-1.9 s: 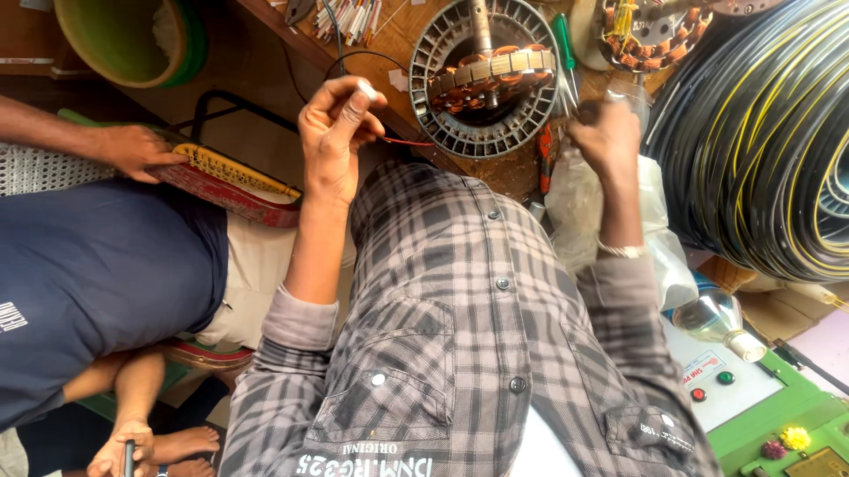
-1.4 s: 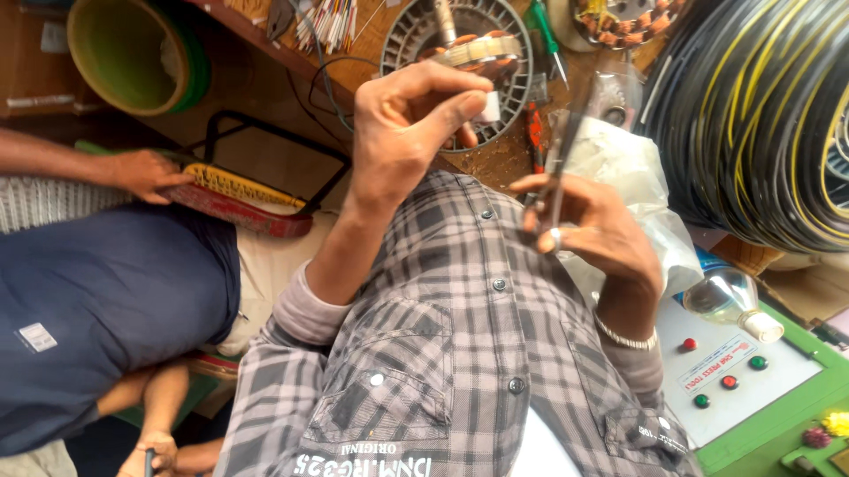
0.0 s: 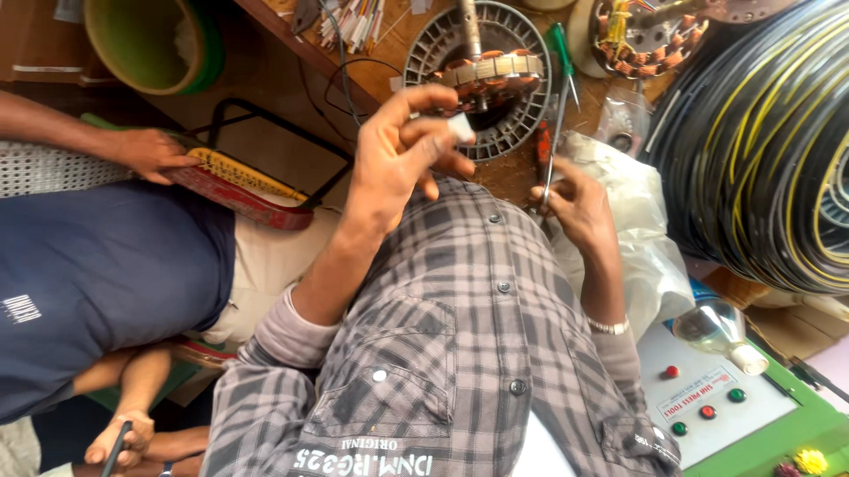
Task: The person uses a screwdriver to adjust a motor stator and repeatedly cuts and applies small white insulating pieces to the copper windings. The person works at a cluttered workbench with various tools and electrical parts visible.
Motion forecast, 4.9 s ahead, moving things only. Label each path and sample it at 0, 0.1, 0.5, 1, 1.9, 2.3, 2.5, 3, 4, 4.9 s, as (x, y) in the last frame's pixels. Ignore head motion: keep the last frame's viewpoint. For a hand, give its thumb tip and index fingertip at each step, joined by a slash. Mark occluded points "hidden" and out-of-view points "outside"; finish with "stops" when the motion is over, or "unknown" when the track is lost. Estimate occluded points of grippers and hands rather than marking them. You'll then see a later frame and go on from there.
metal scissors: (552, 150) (540, 141) hidden hidden hidden hidden hidden hidden (509, 159) (509, 159)
small white insulating piece: (460, 129) (457, 145) (502, 177) (508, 166) (529, 141) (526, 135) (530, 138) (512, 162) hidden (517, 212)
left hand: (446, 133)/(448, 101) (445, 149)/(451, 131) (489, 174)/(493, 172) (501, 166)/(503, 157) (520, 142)/(523, 133) (525, 133)/(527, 125) (521, 142)/(522, 128) (506, 165)/(507, 154) (494, 190)/(491, 185) (510, 220)/(523, 186)
right hand: (534, 187)/(542, 161) (533, 169)/(550, 146) (526, 201)/(525, 167) (516, 167)/(521, 158) (533, 143)/(538, 127) (526, 139)/(526, 135) (543, 139)/(541, 135) (513, 161)/(526, 150) (501, 197)/(512, 181) (529, 201)/(529, 198)

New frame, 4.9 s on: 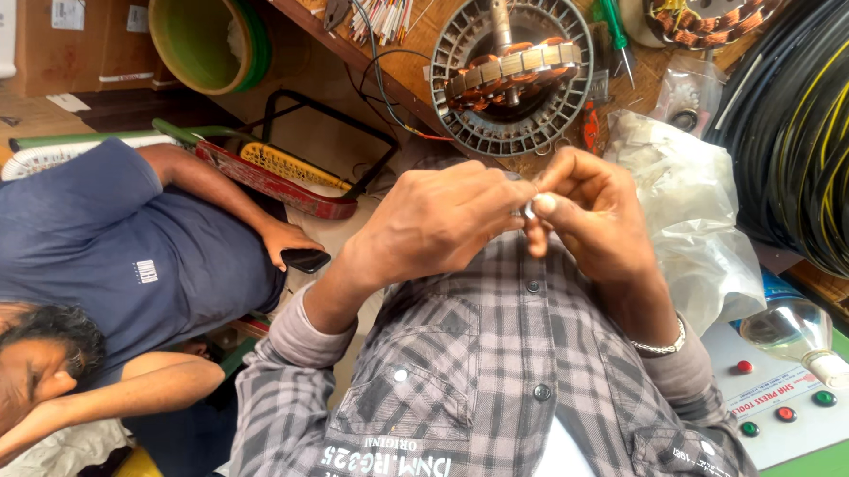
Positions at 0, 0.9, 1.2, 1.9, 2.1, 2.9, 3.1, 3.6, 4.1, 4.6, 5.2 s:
copper-wound stator with shaft: (512, 69) (479, 58) (478, 58) (469, 63) (471, 61) (472, 53) (471, 55) (472, 55) (472, 53) stops
small white insulating piece: (529, 211) (512, 55) (508, 61) (487, 69) (481, 68) (478, 64) (477, 65) (479, 67) (478, 66) (483, 65) (485, 61)
left hand: (514, 223)/(525, 188) (488, 77)/(488, 30) (491, 78)/(487, 26) (487, 78)/(489, 28) (482, 78)/(484, 23) (473, 75)/(469, 24) stops
right hand: (541, 199)/(543, 195) (528, 43)/(537, 54) (524, 47)/(530, 59) (504, 57)/(499, 63) (498, 64)/(491, 64) (494, 74)/(482, 62) (485, 73)/(476, 62) (496, 61)/(495, 55) (495, 62)/(495, 52) (484, 80)/(503, 54) (502, 62)/(505, 50)

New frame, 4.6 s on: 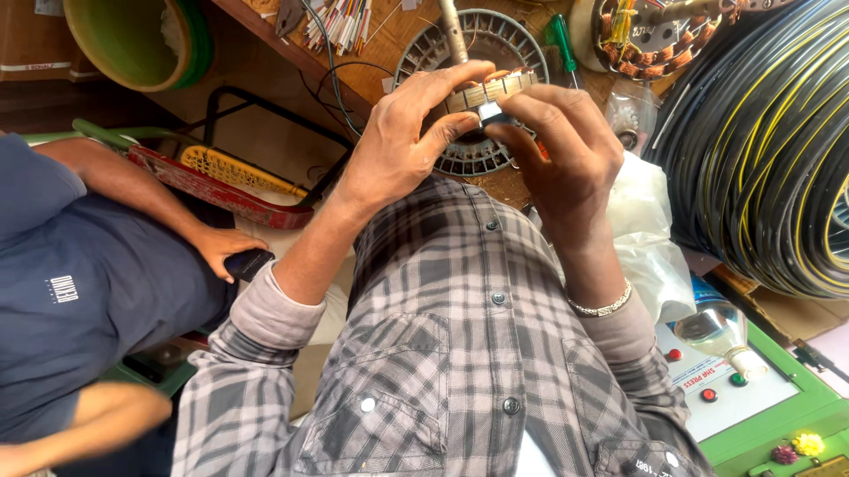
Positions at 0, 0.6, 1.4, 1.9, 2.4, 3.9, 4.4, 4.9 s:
copper-wound stator with shaft: (478, 93) (480, 90) (479, 87) (479, 96) (472, 97) (463, 98) (490, 80) (492, 79)
left hand: (477, 121)/(484, 61) (477, 119)/(483, 65) (490, 109)/(476, 58) (483, 129)/(474, 57) (474, 121)/(476, 69) (484, 123)/(466, 69) (508, 100)/(498, 62) (512, 96)/(498, 62)
right hand: (489, 123)/(512, 102) (507, 107)/(514, 98) (491, 107)/(503, 52) (503, 115)/(501, 59) (500, 110)/(500, 67) (484, 137)/(481, 66) (500, 107)/(502, 41) (500, 103)/(507, 34)

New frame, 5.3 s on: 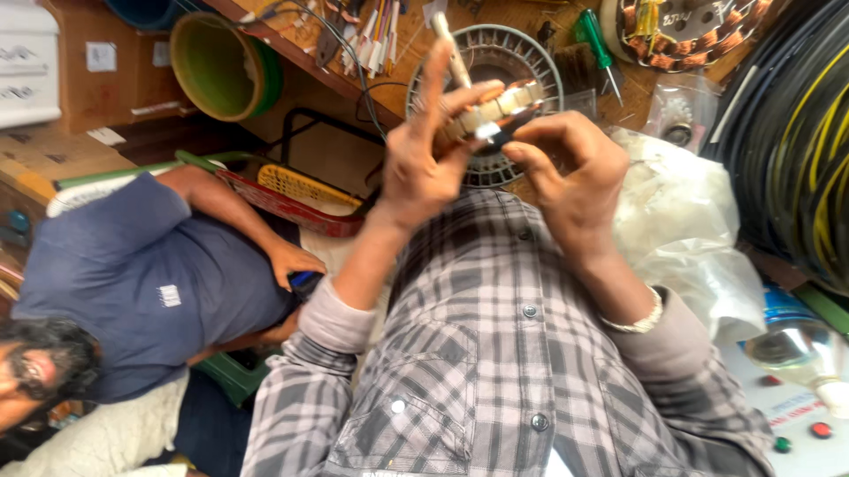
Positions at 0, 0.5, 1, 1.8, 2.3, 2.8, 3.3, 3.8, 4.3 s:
copper-wound stator with shaft: (480, 114) (514, 137) (457, 157) (457, 157) (457, 157) (457, 157) (457, 157) (457, 157) (464, 120)
small white insulating piece: (487, 131) (535, 150) (525, 203) (487, 233) (494, 232) (500, 231) (502, 230) (573, 176) (504, 95)
left hand: (488, 132)/(439, 49) (511, 147)/(494, 96) (500, 215)/(487, 167) (481, 238)/(481, 220) (470, 223)/(474, 210) (492, 248)/(490, 223) (498, 240)/(500, 220) (479, 192)/(473, 178) (495, 127)/(491, 76)
right hand: (508, 146)/(523, 135) (537, 150)/(536, 158) (531, 210)/(541, 204) (498, 229)/(504, 213) (487, 220)/(485, 220) (505, 235)/(515, 183) (511, 246)/(513, 200) (578, 167)/(607, 163) (519, 91)/(518, 102)

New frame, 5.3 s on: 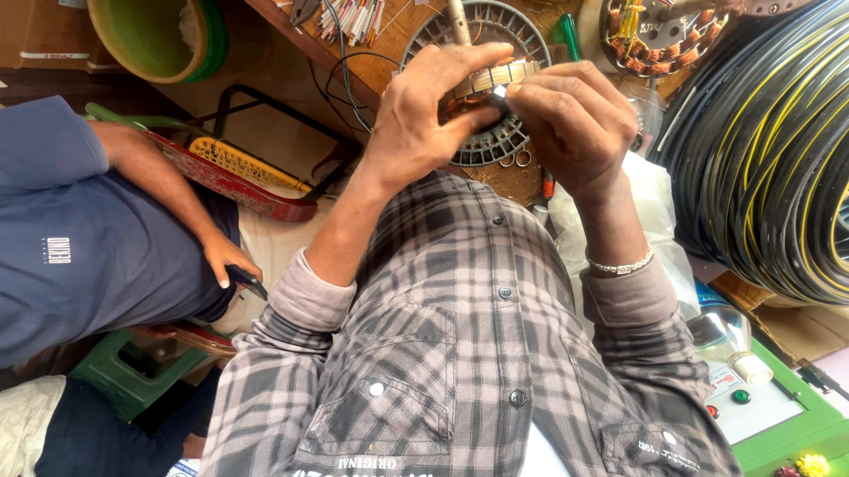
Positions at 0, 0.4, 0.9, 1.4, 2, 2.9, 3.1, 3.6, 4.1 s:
copper-wound stator with shaft: (486, 80) (481, 83) (473, 85) (471, 95) (464, 92) (479, 92) (479, 91) (474, 102) (473, 132)
small white insulating piece: (500, 91) (490, 97) (488, 98) (485, 109) (477, 102) (478, 107) (479, 106) hidden hidden
left hand: (496, 114)/(505, 48) (478, 107)/(490, 60) (477, 108)/(481, 59) (476, 123)/(480, 70) (476, 107)/(462, 62) (507, 104)/(491, 65) (509, 99)/(492, 64) (502, 124)/(487, 71) (488, 156)/(469, 119)
right hand: (510, 89)/(515, 89) (504, 108)/(499, 97) (498, 120)/(485, 92) (483, 113)/(514, 62) (477, 112)/(483, 55) (493, 113)/(495, 54) (492, 112)/(498, 53) (498, 116)/(497, 57) (488, 156)/(491, 105)

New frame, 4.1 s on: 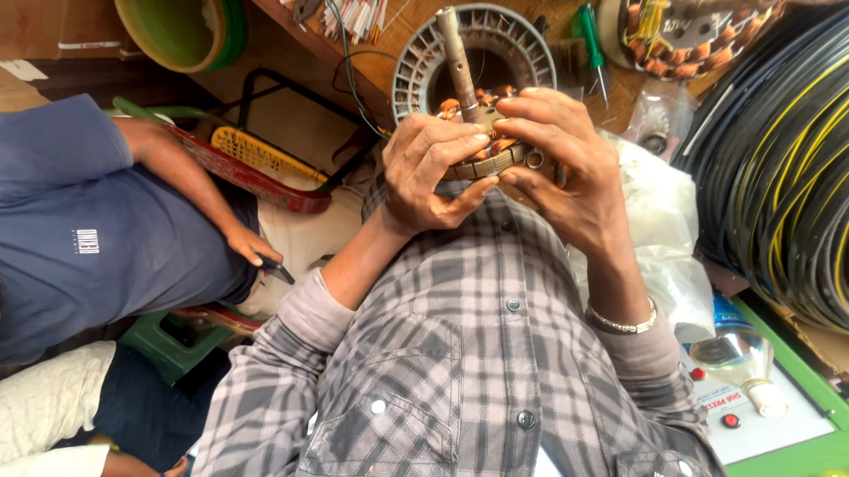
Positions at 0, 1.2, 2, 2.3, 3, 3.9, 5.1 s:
copper-wound stator with shaft: (486, 143) (495, 112) (502, 116) (509, 113) (521, 107) stops
metal scissors: (531, 167) (531, 167) (537, 182) (544, 183) (557, 186) (614, 220) (500, 202)
small white insulating piece: hidden hidden hidden hidden (437, 79) (368, 78) (452, 165)
left hand: (497, 174)/(478, 137) (492, 140)/(480, 97) (460, 148)/(487, 144) (465, 149)/(504, 142) (401, 99)/(426, 68) (365, 79)/(365, 66) (442, 155)/(443, 141)
right hand: (497, 173)/(503, 122) (593, 197)/(587, 185) (544, 181)/(551, 161) (534, 178)/(554, 163) (552, 182)/(574, 148) (573, 246)/(587, 224) (486, 317)/(476, 255)

